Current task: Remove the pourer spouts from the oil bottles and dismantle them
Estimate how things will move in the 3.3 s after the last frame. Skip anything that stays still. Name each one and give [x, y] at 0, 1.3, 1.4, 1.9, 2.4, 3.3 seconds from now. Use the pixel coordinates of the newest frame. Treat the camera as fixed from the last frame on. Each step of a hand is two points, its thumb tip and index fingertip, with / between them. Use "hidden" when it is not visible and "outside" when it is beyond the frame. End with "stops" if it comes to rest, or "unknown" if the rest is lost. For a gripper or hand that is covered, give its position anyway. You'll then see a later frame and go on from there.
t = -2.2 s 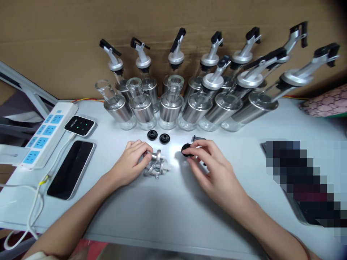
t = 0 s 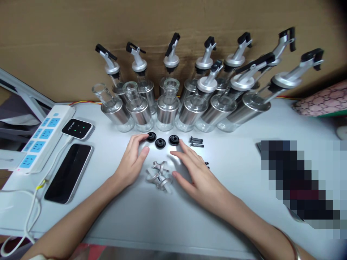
round black stopper: [151, 136] [160, 136] stops
bunch of silver spout bodies: [159, 176] [162, 175] [163, 174] [163, 172] [164, 171] [167, 174]
left hand: [147, 146]/[149, 137] [166, 189]/[173, 165] [166, 183]/[171, 162] [169, 192]/[171, 160] [167, 195]/[170, 154] [167, 185]/[173, 158]
right hand: [176, 171]/[170, 155] [177, 168]/[173, 166] [176, 170]/[174, 166] [175, 173]/[174, 174] [177, 171]/[175, 175] [169, 185]/[170, 168]

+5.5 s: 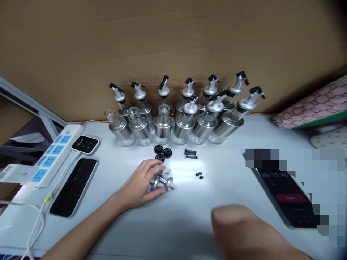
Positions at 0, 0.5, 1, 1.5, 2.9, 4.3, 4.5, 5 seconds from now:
glass oil bottle with steel sleeve: [183, 128] [183, 128] [183, 128] [197, 121] [181, 198] [202, 198] [212, 170] [187, 128]
silver pourer spout with stopper: [190, 107] [190, 107] [190, 107] [217, 96] [181, 141] [218, 160] [267, 141] [206, 119]
black spout lever: [193, 98] [193, 98] [208, 93] [234, 83] hidden [235, 158] [296, 137] [208, 118]
left hand: [163, 189]/[166, 170] [183, 231]/[196, 229] [199, 240]/[214, 233] outside/[217, 216] [172, 250]/[206, 226] outside/[211, 220] outside/[212, 212] [206, 233]/[209, 220]

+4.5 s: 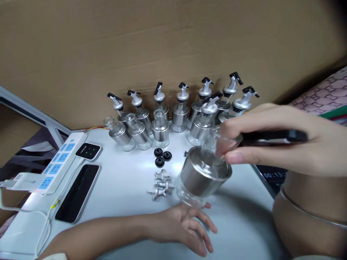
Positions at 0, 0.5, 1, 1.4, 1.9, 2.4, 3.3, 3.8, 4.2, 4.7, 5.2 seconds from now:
glass oil bottle with steel sleeve: [203, 172] [183, 130] stops
silver pourer spout with stopper: [252, 141] [201, 121] [201, 125] [201, 128] [200, 135] [188, 182] [189, 195] [187, 202] [185, 206] [185, 212] [184, 206]
black spout lever: [277, 136] [203, 120] [194, 124] [194, 123] [214, 127] [190, 170] [190, 181] [187, 190] [185, 192] [184, 195] [185, 191]
left hand: outside/[214, 215] [206, 237]/[211, 223] [207, 234]/[211, 225] [206, 234]/[211, 225] [201, 227]/[208, 220] [191, 197]/[201, 200] [191, 197]/[195, 209] [198, 216]/[198, 196] [200, 213]/[189, 226] [205, 235]/[198, 233] [199, 219]/[190, 226]
right hand: [220, 156]/[230, 166] [186, 122]/[186, 124] [187, 125]/[182, 126] [188, 123]/[183, 123] [181, 105]/[185, 136] [171, 178]/[181, 180] [180, 188]/[206, 188] [176, 198]/[197, 193] [175, 195]/[196, 195] [174, 199]/[197, 198] [175, 192]/[195, 196]

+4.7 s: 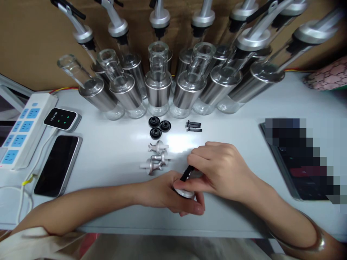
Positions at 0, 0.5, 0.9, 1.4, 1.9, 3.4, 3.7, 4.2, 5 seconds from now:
black spout lever: [187, 173] [186, 167] [197, 150] [209, 132] [194, 137] [195, 135] [193, 133] stops
left hand: [209, 217]/[197, 210] [209, 206]/[189, 204] [211, 206]/[187, 202] [217, 218]/[190, 201] [212, 214]/[190, 200] [215, 213]/[194, 202] stops
right hand: [174, 180]/[200, 175] [175, 171]/[196, 172] [179, 161]/[195, 169] [214, 126]/[222, 141] [202, 135]/[205, 141] [210, 132]/[201, 137] [208, 133]/[198, 136] [203, 134]/[195, 131] [203, 135]/[195, 132]

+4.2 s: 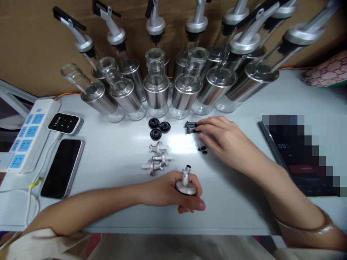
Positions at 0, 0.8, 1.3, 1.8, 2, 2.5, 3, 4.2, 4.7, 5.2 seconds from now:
right hand: [202, 134]/[195, 131] [202, 135]/[194, 133] [201, 137]/[193, 133] [203, 135]/[195, 132] [203, 136]/[193, 135] [200, 136]/[193, 135] [199, 136]/[194, 129] [213, 130]/[197, 119] [208, 129]/[195, 120] [191, 166]/[187, 169]

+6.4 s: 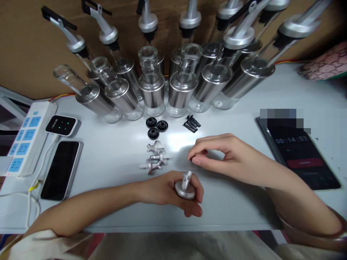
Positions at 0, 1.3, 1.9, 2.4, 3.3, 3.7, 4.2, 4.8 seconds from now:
silver pourer spout with stopper: [185, 188] [184, 185] [184, 185] [185, 185] [184, 185] [185, 185] [184, 181] [181, 174]
small black spout tip cap: [191, 160] [206, 147] [203, 146] [203, 146] [202, 145] stops
left hand: [208, 216]/[196, 201] [202, 215]/[196, 200] [203, 216]/[197, 201] [205, 218]/[197, 201] [205, 217]/[197, 201] [207, 216]/[197, 202] [207, 205]/[197, 201] [194, 181]/[197, 198]
right hand: [192, 159]/[196, 167] [210, 145]/[205, 148] [206, 147]/[197, 144] [200, 152]/[192, 146] [198, 149]/[192, 148] [198, 146]/[193, 148] [199, 146]/[193, 143] [203, 144]/[195, 141]

